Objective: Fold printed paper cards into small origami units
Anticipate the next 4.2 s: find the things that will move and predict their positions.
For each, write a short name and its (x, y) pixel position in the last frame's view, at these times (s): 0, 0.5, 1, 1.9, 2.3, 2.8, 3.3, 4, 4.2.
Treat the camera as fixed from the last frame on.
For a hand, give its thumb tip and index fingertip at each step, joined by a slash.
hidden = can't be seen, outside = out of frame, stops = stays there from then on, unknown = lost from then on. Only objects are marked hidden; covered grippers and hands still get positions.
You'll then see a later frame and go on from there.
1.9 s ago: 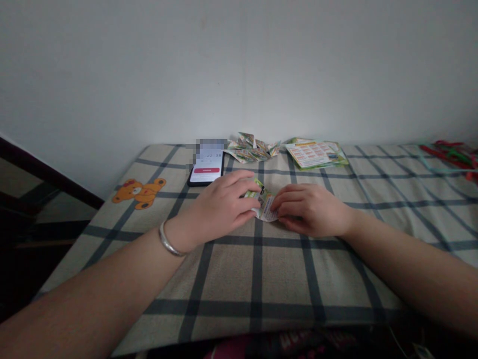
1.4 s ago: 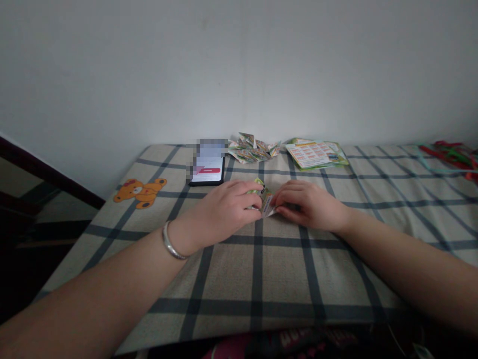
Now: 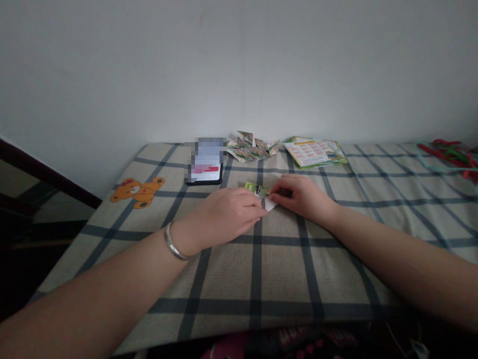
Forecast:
right hand: (271, 198)/(273, 198) (280, 207)/(272, 206) (278, 206)/(267, 205) (277, 203)/(265, 201) (276, 199)/(263, 197) (275, 199)/(270, 197) (274, 200)/(268, 198) (277, 211)/(269, 211) (276, 211)/(274, 212)

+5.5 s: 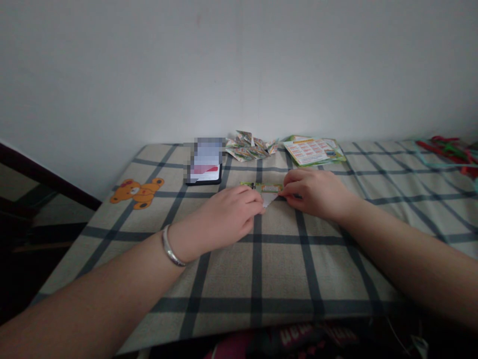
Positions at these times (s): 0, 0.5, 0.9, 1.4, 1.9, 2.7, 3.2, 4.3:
left hand: (253, 216)/(264, 214) (247, 212)/(262, 214) (251, 217)/(258, 214) (257, 211)/(259, 204) (256, 205)/(255, 205) (249, 200)/(252, 200) (253, 198)/(252, 198) (245, 194)/(248, 180)
right hand: (288, 196)/(286, 198) (287, 195)/(283, 196) (282, 191)/(277, 187) (281, 194)/(280, 195) (275, 207)/(278, 206) (282, 196)/(276, 195) (281, 195)/(275, 196) (276, 197)/(279, 183)

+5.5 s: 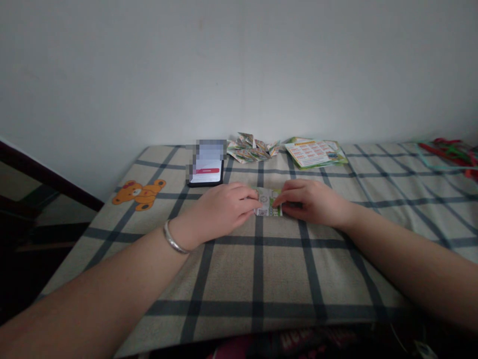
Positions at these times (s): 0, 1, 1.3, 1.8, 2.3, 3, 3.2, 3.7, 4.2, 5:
left hand: (253, 211)/(261, 207) (254, 217)/(268, 221) (257, 216)/(271, 221) (258, 219)/(272, 217) (258, 219)/(271, 213) (256, 218)/(269, 211) (257, 218)/(271, 209) (259, 220)/(271, 209) (259, 218)/(270, 209) (259, 219)/(266, 212)
right hand: (284, 209)/(274, 207) (279, 201)/(279, 203) (274, 198)/(274, 200) (274, 197)/(274, 197) (279, 205)/(272, 204) (277, 202)/(270, 201) (278, 201)/(270, 200) (277, 199)/(269, 199) (279, 201)/(274, 201) (280, 211)/(277, 211)

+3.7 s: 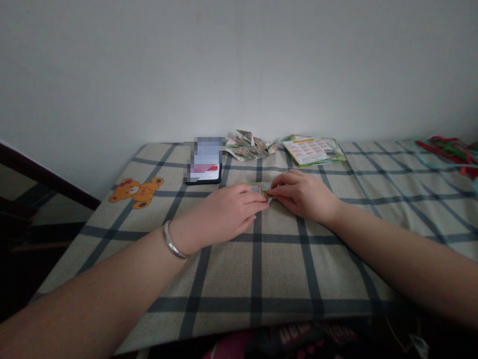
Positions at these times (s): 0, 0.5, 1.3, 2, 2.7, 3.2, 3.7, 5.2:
left hand: (258, 217)/(269, 206) (258, 215)/(269, 207) (257, 216)/(265, 210) (257, 216)/(267, 209) (255, 215)/(270, 208) (260, 215)/(268, 206) (255, 214)/(267, 210) (248, 207)/(256, 201)
right hand: (275, 196)/(268, 196) (278, 198)/(272, 198) (278, 208)/(275, 208) (280, 205)/(276, 206) (290, 191)/(284, 191) (279, 204)/(276, 205) (286, 195)/(285, 198) (277, 207)/(270, 206)

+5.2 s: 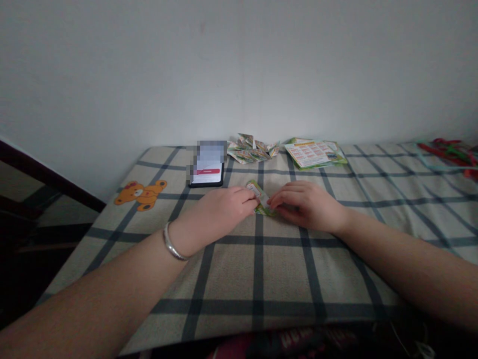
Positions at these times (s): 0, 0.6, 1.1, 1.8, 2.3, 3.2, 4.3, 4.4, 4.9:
left hand: (250, 210)/(258, 204) (255, 211)/(255, 205) (249, 208)/(251, 208) (247, 206)/(251, 207) (251, 203)/(254, 207) (263, 221)/(264, 211) (261, 209)/(254, 209) (261, 209)/(254, 209) (256, 206)/(261, 198)
right hand: (279, 210)/(271, 209) (280, 203)/(271, 200) (279, 203)/(269, 199) (276, 204)/(270, 201) (275, 214)/(268, 210) (274, 212)/(274, 211) (272, 209)/(267, 210) (272, 210)/(267, 210) (271, 204)/(270, 205)

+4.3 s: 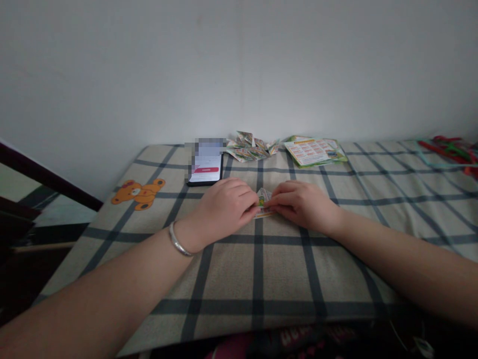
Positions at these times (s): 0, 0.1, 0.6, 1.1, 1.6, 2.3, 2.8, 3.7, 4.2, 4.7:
left hand: (260, 207)/(253, 208) (260, 207)/(253, 208) (255, 204)/(260, 197) (255, 205)/(262, 202) (255, 206)/(263, 208) (257, 210)/(264, 206) (254, 211)/(260, 208) (245, 209)/(253, 208) (236, 208)/(246, 210) (234, 207)/(242, 214)
right hand: (272, 208)/(266, 209) (271, 208)/(267, 209) (270, 202)/(269, 203) (270, 200)/(272, 203) (269, 199)/(272, 202) (272, 207)/(269, 207) (270, 210)/(265, 208) (285, 208)/(279, 211) (296, 205)/(288, 209) (299, 205)/(291, 210)

